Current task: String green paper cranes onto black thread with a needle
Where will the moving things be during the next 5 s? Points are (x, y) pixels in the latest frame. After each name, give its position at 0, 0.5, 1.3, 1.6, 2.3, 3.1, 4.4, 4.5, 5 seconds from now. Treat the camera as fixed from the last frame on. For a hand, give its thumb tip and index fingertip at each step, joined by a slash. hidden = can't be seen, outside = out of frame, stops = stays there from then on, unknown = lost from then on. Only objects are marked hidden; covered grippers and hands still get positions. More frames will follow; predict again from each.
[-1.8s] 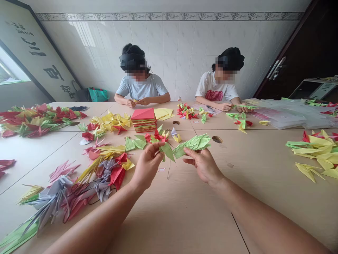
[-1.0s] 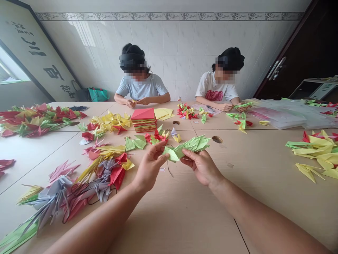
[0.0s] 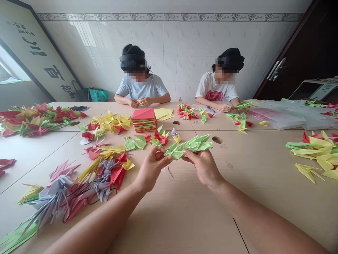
string of green paper cranes: (189, 147) (189, 147) (186, 148) (184, 151) (179, 159) (178, 169) (176, 156) stops
left hand: (172, 156)/(165, 154) (172, 156)/(166, 154) (173, 156)/(169, 152) (177, 159)/(178, 152) (178, 159)/(181, 156) (181, 166)/(187, 163) (179, 158)/(179, 158) (179, 160)/(179, 157) (176, 162)/(175, 152)
right hand: (183, 149)/(183, 148) (183, 148)/(182, 148) (188, 143)/(184, 146) (187, 143)/(181, 146) (182, 149)/(173, 153) (186, 154)/(176, 159) (180, 154)/(171, 153) (176, 156)/(169, 159) (177, 152)/(169, 158)

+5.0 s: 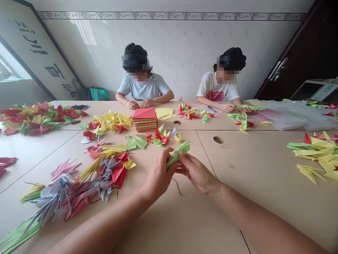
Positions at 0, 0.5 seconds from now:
left hand: (178, 162)/(177, 152) (183, 170)/(183, 147)
right hand: (179, 151)/(171, 157) (183, 151)/(171, 151)

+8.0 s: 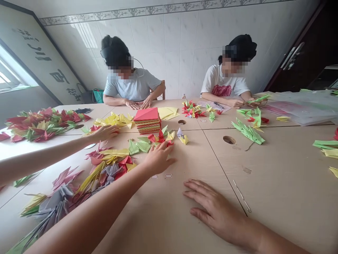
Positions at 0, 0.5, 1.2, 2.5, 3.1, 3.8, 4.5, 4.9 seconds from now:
folded green paper crane: (144, 145) (144, 145) (144, 145) (144, 145) (147, 146) (149, 146) (153, 160) (155, 174)
folded green paper crane: (134, 147) (134, 147) (134, 147) (134, 147) (134, 147) hidden hidden (157, 181)
small green paper crane: (161, 158) (160, 166) (167, 162) stops
left hand: (177, 159)/(175, 148) (154, 165)/(164, 165) (161, 140)/(161, 137) (167, 160)/(167, 152) (166, 148)/(166, 140) (153, 147)/(153, 143) (155, 170)/(158, 161) (160, 189)/(166, 179)

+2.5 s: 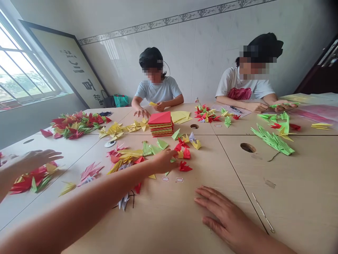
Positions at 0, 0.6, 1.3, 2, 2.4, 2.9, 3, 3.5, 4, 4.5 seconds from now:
folded green paper crane: (160, 145) (161, 147) (161, 148) (165, 162) (167, 175) (180, 194) stops
folded green paper crane: (148, 149) (148, 149) hidden hidden (168, 182) (176, 214) stops
folded green paper crane: hidden hidden hidden hidden (145, 165) (158, 170) (161, 171) (176, 178) (171, 188) (171, 188)
left hand: (178, 163)/(178, 155) (178, 151)/(178, 143) (165, 150)/(165, 145) (166, 172)/(170, 164) (171, 191)/(177, 182) (161, 171)/(161, 158) (158, 164)/(157, 156) (179, 194)/(183, 178) (79, 192)/(86, 180) (79, 187)/(81, 184)
right hand: (202, 217)/(193, 200) (201, 219)/(194, 201) (202, 219)/(193, 202) (203, 218)/(193, 200) (202, 221)/(195, 202) (204, 222)/(195, 202) (205, 222)/(196, 202) (206, 221)/(196, 200) (211, 221)/(197, 200) (210, 220)/(198, 200)

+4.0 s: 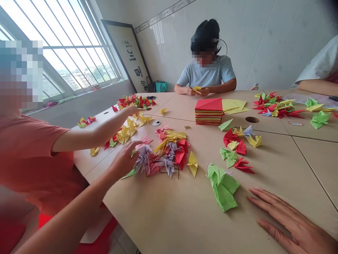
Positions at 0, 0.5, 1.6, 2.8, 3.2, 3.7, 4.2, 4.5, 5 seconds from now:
bunch of folded green cranes: (129, 173) (129, 173) (131, 158) (215, 177) (221, 199) (254, 235) stops
folded green paper crane: (226, 199) (226, 199) (226, 199) (295, 224) (288, 219) (269, 231) hidden hidden hidden
folded green paper crane: (216, 174) (216, 174) (216, 174) (216, 174) (202, 172) (184, 169) (199, 178) (198, 156) hidden
left hand: (142, 151)/(145, 145) (140, 148)/(140, 147) (137, 165)/(133, 150) (208, 174)/(206, 178) (214, 190)/(208, 197) (204, 171)/(203, 162) (208, 167)/(213, 158) (206, 158)/(212, 143) (226, 127)/(222, 124)
right hand: (261, 223)/(247, 197) (260, 222)/(246, 197) (259, 220)/(246, 197) (274, 211)/(261, 196) (273, 212)/(266, 188) (265, 243)/(248, 201) outside/(237, 220) outside/(237, 218) outside/(240, 216)

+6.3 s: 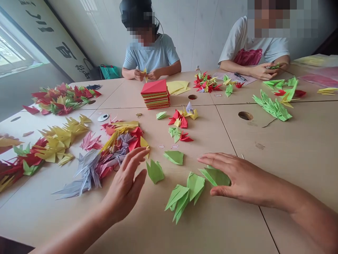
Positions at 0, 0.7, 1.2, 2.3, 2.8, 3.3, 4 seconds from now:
bunch of folded green cranes: (184, 195) (184, 195) (184, 195) (166, 184) (153, 186) stops
folded green paper crane: (174, 157) (174, 157) (174, 157) (163, 171) (159, 170) stops
folded green paper crane: (215, 176) (204, 176) hidden (172, 193) (179, 193) (175, 192) (175, 192)
left hand: (147, 173)/(151, 152) (152, 167)/(161, 158) (154, 170)/(165, 160) (166, 195)/(171, 182) (146, 202)/(152, 171) (107, 150)/(110, 139) (69, 137)/(78, 129)
right hand: (210, 192)/(197, 160) (202, 190)/(188, 165) (191, 190)/(184, 170) (174, 197)/(163, 171) (191, 209)/(182, 176) unknown

